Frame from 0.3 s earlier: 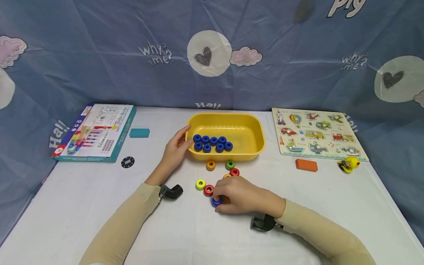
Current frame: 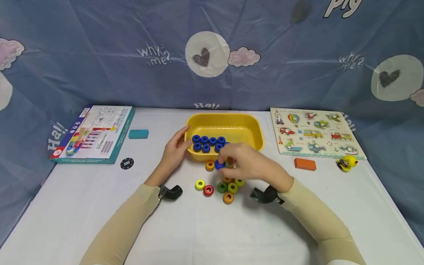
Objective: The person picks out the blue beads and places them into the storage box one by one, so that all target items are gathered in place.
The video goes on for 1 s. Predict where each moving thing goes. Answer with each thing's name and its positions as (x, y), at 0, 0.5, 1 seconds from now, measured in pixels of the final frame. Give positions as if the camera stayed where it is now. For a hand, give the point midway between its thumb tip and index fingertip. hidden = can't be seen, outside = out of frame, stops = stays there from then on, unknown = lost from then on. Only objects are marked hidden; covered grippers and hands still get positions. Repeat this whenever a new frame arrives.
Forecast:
blue bead: (219, 165) (234, 134) (232, 140)
right hand: (216, 169) (229, 137) (228, 141)

